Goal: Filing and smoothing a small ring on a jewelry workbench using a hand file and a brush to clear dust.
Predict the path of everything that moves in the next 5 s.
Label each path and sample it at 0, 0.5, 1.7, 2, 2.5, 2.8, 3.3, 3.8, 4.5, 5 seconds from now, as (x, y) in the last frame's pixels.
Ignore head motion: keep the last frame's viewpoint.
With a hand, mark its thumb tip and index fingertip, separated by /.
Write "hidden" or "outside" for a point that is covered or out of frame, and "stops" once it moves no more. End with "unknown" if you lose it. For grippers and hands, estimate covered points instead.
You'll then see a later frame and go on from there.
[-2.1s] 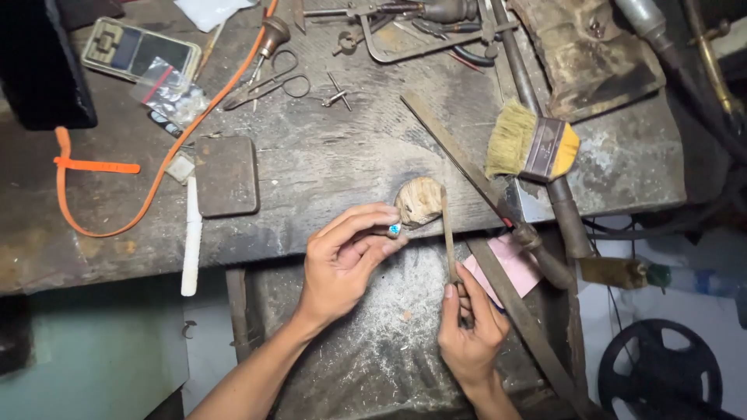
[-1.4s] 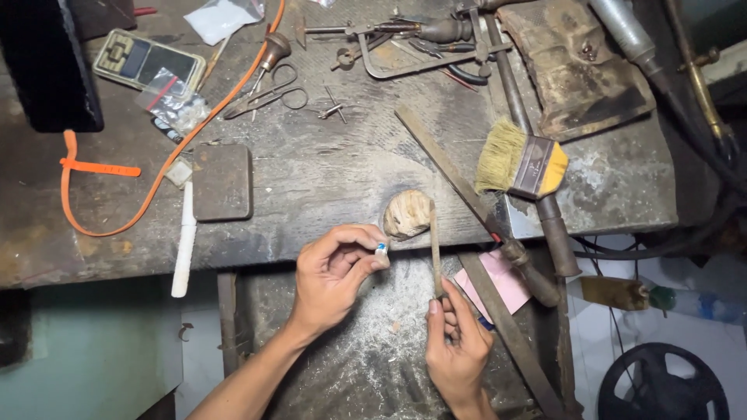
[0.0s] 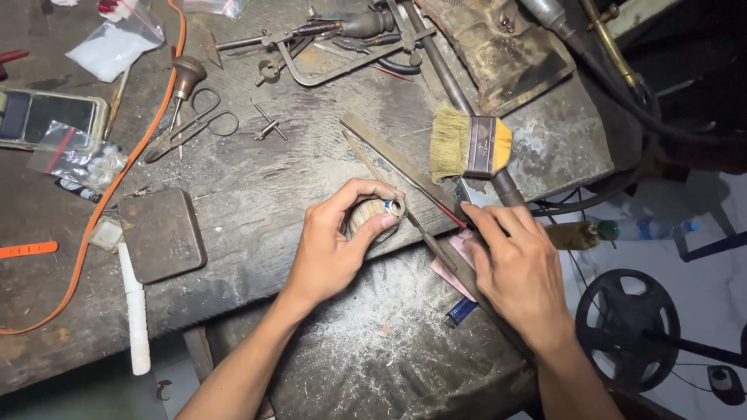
silver ring with blue stone: (394, 207) (393, 213) (392, 214) (391, 207) (389, 204) (348, 179) (388, 203) (388, 208) stops
slim file with dark handle: (406, 208) (408, 173) stops
red-handled needle file: (432, 198) hidden hidden (458, 202) (457, 203) (459, 235) (430, 264) (421, 257) (399, 227) (408, 240)
large flat file with wooden handle: (430, 188) (427, 186) (441, 178) stops
left hand: (395, 216)/(393, 198) (396, 222)/(398, 206) (393, 223)/(386, 188) (388, 217)/(387, 179) (386, 217)/(387, 184) (349, 190)/(343, 168) (383, 214)/(390, 196) (381, 215)/(369, 170) (377, 214)/(356, 176) (377, 214)/(358, 180)
right hand: (470, 243)/(463, 212) (435, 215)/(428, 200) (422, 199)/(423, 197) (471, 242)/(474, 225) (453, 220)/(467, 216) (473, 273)/(472, 251) (443, 287)/(442, 273) (431, 275)/(425, 259) (409, 246)/(406, 225) (414, 259)/(414, 236)

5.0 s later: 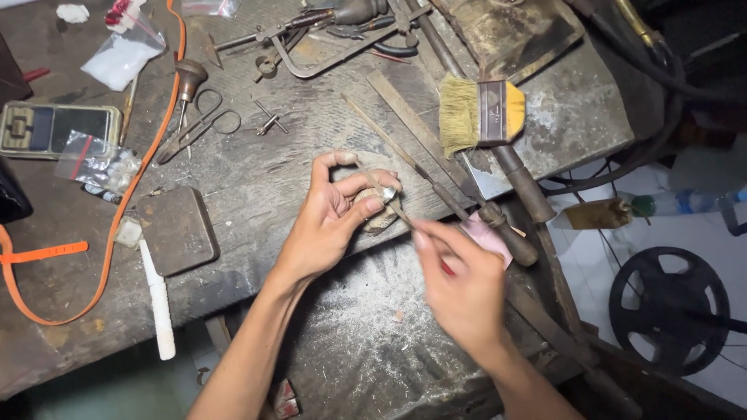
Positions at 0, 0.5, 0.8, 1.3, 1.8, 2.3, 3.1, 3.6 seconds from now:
red-handled needle file: (410, 224) (421, 235) (393, 197) (391, 196) (397, 201) (403, 211) (399, 200) (392, 193)
right hand: (416, 242)/(415, 220) (431, 255)/(430, 232) (404, 213)/(399, 200) (402, 215)/(399, 198) (408, 223)/(406, 202) (412, 231)/(411, 209) (409, 219)/(409, 204) (406, 211)/(402, 197)

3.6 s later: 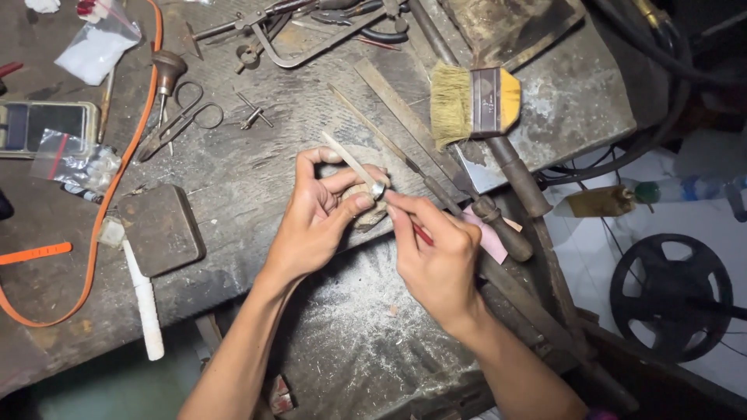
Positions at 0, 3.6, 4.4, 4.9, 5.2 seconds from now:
red-handled needle file: (378, 189) (397, 207) (393, 202) (407, 213) (412, 220)
left hand: (366, 195)/(341, 170) (381, 199)/(382, 159) (378, 196)/(380, 158) (374, 192)/(383, 161) (375, 191)/(388, 179)

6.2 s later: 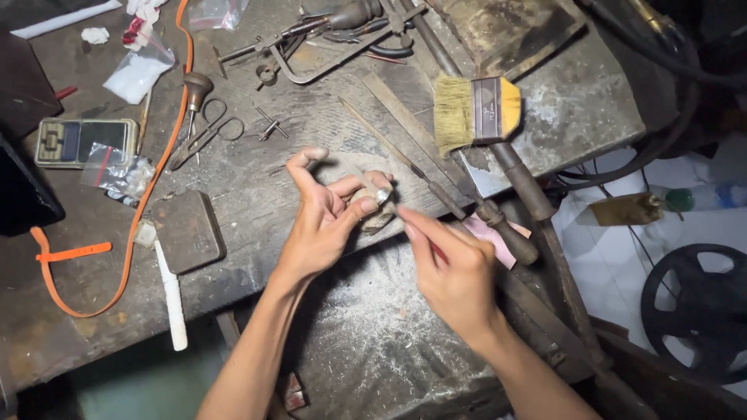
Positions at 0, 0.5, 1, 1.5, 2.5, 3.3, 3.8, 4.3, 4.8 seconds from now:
red-handled needle file: (396, 209) (399, 217) (412, 232) (422, 245) (433, 250) (401, 221) (403, 225) (406, 229) (385, 204)
left hand: (373, 200)/(331, 159) (371, 200)/(335, 166) (371, 199)/(336, 176) (372, 198)/(332, 183) (372, 202)/(336, 179) (372, 198)/(333, 186) (374, 198)/(333, 188) (375, 201)/(339, 179) (375, 201)/(341, 179)
right hand: (415, 231)/(400, 219) (416, 235)/(403, 219) (421, 247)/(416, 228) (429, 257)/(422, 236) (446, 266)/(430, 251) (416, 236)/(409, 213) (418, 243)/(412, 221) (423, 246)/(408, 232) (413, 229)/(395, 214)

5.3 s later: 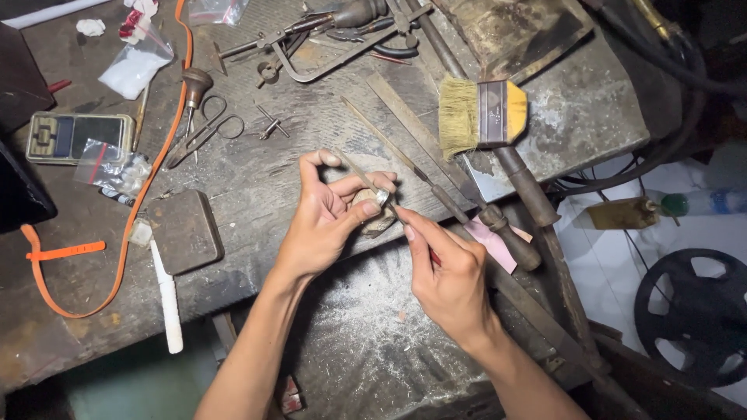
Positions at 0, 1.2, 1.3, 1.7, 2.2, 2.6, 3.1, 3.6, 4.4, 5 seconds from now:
red-handled needle file: (388, 203) (435, 257) (412, 227) (421, 238) (406, 221) (426, 247) (410, 230) (401, 221) (427, 254) (391, 207)
left hand: (375, 203)/(340, 164) (375, 200)/(339, 182) (376, 200)/(340, 183) (375, 201)/(341, 185) (376, 200)/(341, 187) stops
right hand: (413, 231)/(395, 216) (448, 270)/(434, 249) (431, 249)/(422, 227) (436, 258)/(426, 236) (426, 247)/(418, 221) (443, 260)/(431, 241) (428, 250)/(417, 230) (421, 248)/(413, 224) (437, 271)/(427, 245) (411, 235)/(403, 212)

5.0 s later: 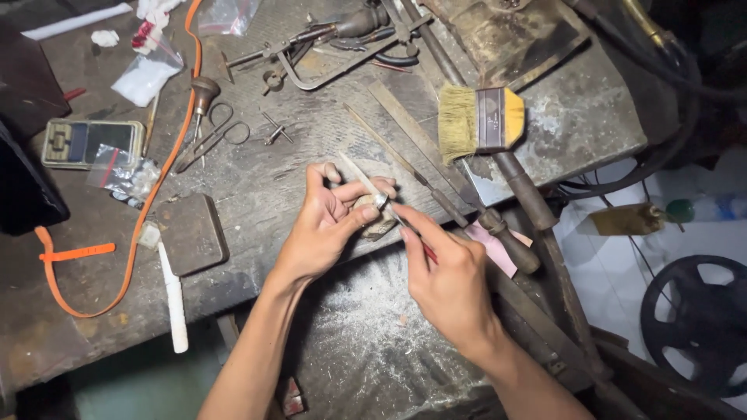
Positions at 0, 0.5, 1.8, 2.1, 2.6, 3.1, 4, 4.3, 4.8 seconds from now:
red-handled needle file: (390, 209) (390, 210) (420, 258) (401, 228) (410, 240) (421, 253) (408, 237) (390, 206) (391, 206)
left hand: (374, 206)/(337, 193) (371, 208)/(344, 178) (375, 205)/(340, 187) (374, 206)/(339, 188) (376, 206)/(339, 189) (376, 206)/(339, 189) (376, 206)/(338, 190) (376, 205)/(338, 192) (379, 207)/(343, 183)
right hand: (410, 235)/(402, 213) (409, 232)/(396, 208) (435, 286)/(425, 257) (417, 251)/(405, 223) (424, 263)/(415, 234) (433, 275)/(421, 246) (421, 259)/(410, 230) (409, 234)/(400, 211) (415, 236)/(397, 219)

